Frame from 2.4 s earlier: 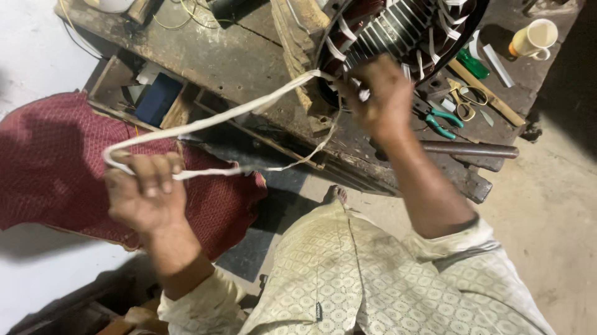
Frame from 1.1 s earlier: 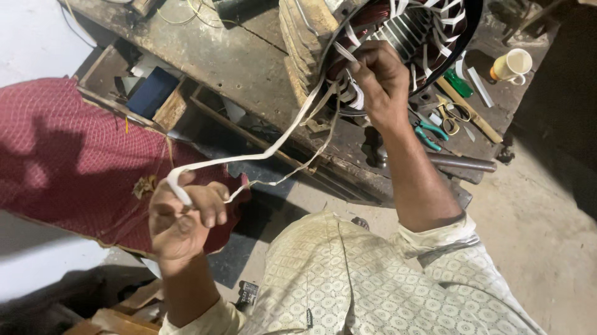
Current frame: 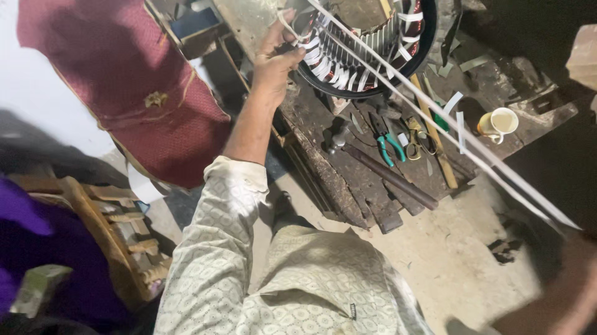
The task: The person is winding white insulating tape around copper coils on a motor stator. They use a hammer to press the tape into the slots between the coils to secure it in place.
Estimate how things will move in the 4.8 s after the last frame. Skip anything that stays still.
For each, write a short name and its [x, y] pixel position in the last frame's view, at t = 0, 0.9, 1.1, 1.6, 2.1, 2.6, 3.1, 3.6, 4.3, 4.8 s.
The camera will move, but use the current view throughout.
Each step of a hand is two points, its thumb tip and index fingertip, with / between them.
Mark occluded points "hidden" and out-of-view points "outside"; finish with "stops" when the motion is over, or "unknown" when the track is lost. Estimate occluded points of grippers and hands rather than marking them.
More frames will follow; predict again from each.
white insulating tape: [457, 135] [384, 99] [396, 108] [372, 117] [372, 106] [350, 117] [283, 147] [274, 87] [288, 81] [413, 141]
left hand: [307, 50]/[289, 5] [317, 35]/[301, 30] [316, 36]/[306, 36] [312, 28]/[303, 29] [308, 31]/[305, 30] [326, 58]/[322, 35] [293, 37]/[304, 40] [296, 54]/[299, 59] [301, 41]/[311, 38] [282, 18]/[294, 23]

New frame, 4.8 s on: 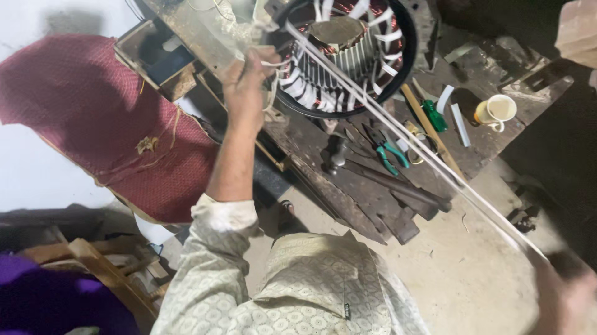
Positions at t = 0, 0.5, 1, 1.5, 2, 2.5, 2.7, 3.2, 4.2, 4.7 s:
white insulating tape: [415, 149] [373, 132] [326, 103] [321, 120] [352, 136] [339, 152] [355, 146] [502, 148] [372, 99] [370, 92]
ball-peen hammer: [387, 181] [387, 181] [387, 181] [387, 181] [387, 181] [387, 181] [387, 181] [387, 181] [352, 145] [346, 112]
left hand: [257, 56]/[271, 56] [278, 64]/[255, 27] [293, 67]/[262, 36] [290, 61]/[263, 40] [284, 49]/[271, 38] [284, 40]/[277, 40] [280, 46]/[275, 44] [316, 95]/[320, 91] [349, 106]/[351, 99] [346, 117]/[350, 110]
right hand: [526, 239]/[536, 244] [370, 181]/[369, 150] [317, 104]/[328, 113] [332, 167]/[335, 167] [369, 164]/[355, 165] [362, 175]/[352, 187] [381, 170]/[368, 185] [552, 168]/[554, 167] [340, 131]/[331, 114] [328, 106]/[317, 83]

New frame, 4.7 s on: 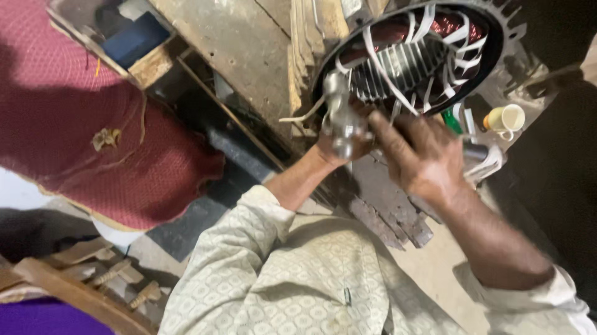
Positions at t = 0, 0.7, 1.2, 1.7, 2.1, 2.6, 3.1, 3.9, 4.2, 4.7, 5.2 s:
white insulating tape: [403, 100] [415, 118] [394, 122] [401, 140] [408, 129] [401, 135] [405, 157] [397, 151] [384, 157] [367, 144] [380, 151]
ball-peen hammer: [406, 138] [398, 152] [364, 162] [331, 146] [356, 146] [346, 145] [356, 153] [335, 152] [318, 166] [316, 162] [335, 159]
left hand: [374, 125]/[378, 118] [365, 129]/[369, 127] [372, 57]/[369, 60] [370, 51]/[365, 60] [356, 37]/[351, 50] [349, 18]/[340, 30] [349, 9]/[342, 25] [370, 16]/[351, 28] [370, 17]/[367, 27] [394, 21]/[385, 38] [391, 23]/[385, 40]
right hand: [381, 127]/[376, 103] [373, 135]/[377, 107] [360, 152]/[350, 147] [336, 148]/[316, 140] [357, 130]/[332, 128] [347, 121]/[325, 115] [352, 121]/[327, 123] [336, 129]/[314, 131] [310, 140]/[315, 139] [308, 141]/[323, 144] [333, 148]/[325, 147]

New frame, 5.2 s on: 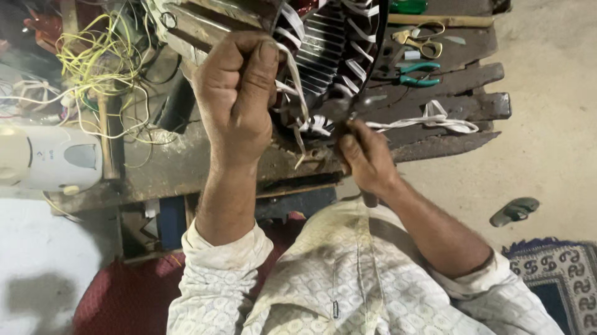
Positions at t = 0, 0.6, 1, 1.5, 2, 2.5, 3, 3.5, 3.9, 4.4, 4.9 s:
white insulating tape: [373, 126] [371, 112] [392, 118] [349, 126] [334, 118] [371, 126] [466, 31] [436, 56] [426, 51] [434, 79] [525, 93]
ball-peen hammer: [354, 149] [421, 81] [473, 37] [440, 38] stops
left hand: [269, 52]/[279, 61] [257, 63]/[267, 64] [363, 107]/[357, 111] [312, 141]/[315, 136] [339, 141]/[336, 140] [349, 137]/[347, 138] [330, 109]/[333, 110] [331, 74]/[329, 68] [372, 59]/[334, 44] [334, 91]/[290, 88] [336, 102]/[335, 101]
right hand: [344, 143]/[338, 145] [400, 74]/[397, 77] [428, 28]/[435, 13] [326, 49]/[323, 34] [294, 53]/[286, 54] [378, 76]/[373, 71] [592, 49]/[586, 40] [492, 28]/[494, 4] [312, 65]/[301, 68] [454, 114]/[453, 120] outside

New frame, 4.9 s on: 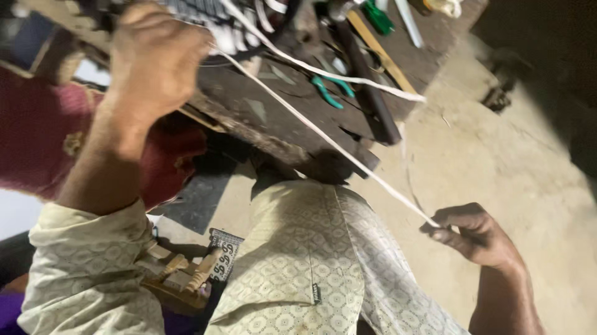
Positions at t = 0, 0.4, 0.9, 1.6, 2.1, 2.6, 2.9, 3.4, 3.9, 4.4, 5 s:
white insulating tape: [364, 169] [341, 169] [300, 88] [299, 131] outside [280, 107] outside [145, 105] [160, 94] [155, 92] [146, 96]
ball-peen hammer: [366, 74] [366, 74] [368, 68] [243, 38] [231, 72] [234, 44] [266, 72] [205, 88] [180, 81] [192, 84] [170, 86]
left hand: [208, 45]/[214, 45] [219, 19]/[229, 21] [227, 6]/[237, 1] [241, 28]/[232, 9] [265, 61]/[268, 51] [238, 52]/[246, 37] [211, 53]/[226, 42] outside outside outside outside
right hand: [434, 234]/[424, 228] [420, 218]/[424, 220] [341, 51]/[354, 18] [224, 39]/outside [210, 63]/[169, 15] [209, 30]/outside [242, 67]/[253, 34] [208, 56]/[203, 58] [170, 54]/[164, 54] [182, 48]/[173, 53] [169, 52]/[159, 56]

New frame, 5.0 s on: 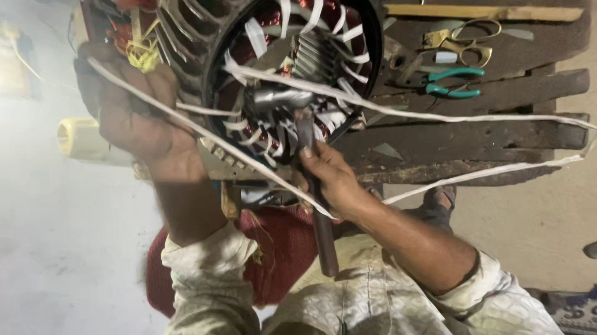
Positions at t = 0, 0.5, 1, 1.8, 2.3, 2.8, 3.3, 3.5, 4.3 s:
white insulating tape: [303, 195] [312, 160] [419, 146] [536, 160] [502, 178] [462, 194] [469, 230] [510, 200] [339, 159]
ball-peen hammer: [312, 177] [379, 186] [560, 77] [510, 98] stops
left hand: [104, 73]/[114, 61] [115, 65]/[124, 59] [284, 135]/[296, 119] [302, 125]/[308, 118] [291, 153]/[298, 146] [308, 164]/[311, 155] [320, 171]/[324, 163] [321, 172]/[324, 165] [318, 153]/[322, 148]
right hand: [301, 152]/[295, 160] [361, 182]/[371, 177] [508, 54]/[518, 16] outside/[596, 108] outside outside outside outside [355, 221]/[352, 199]

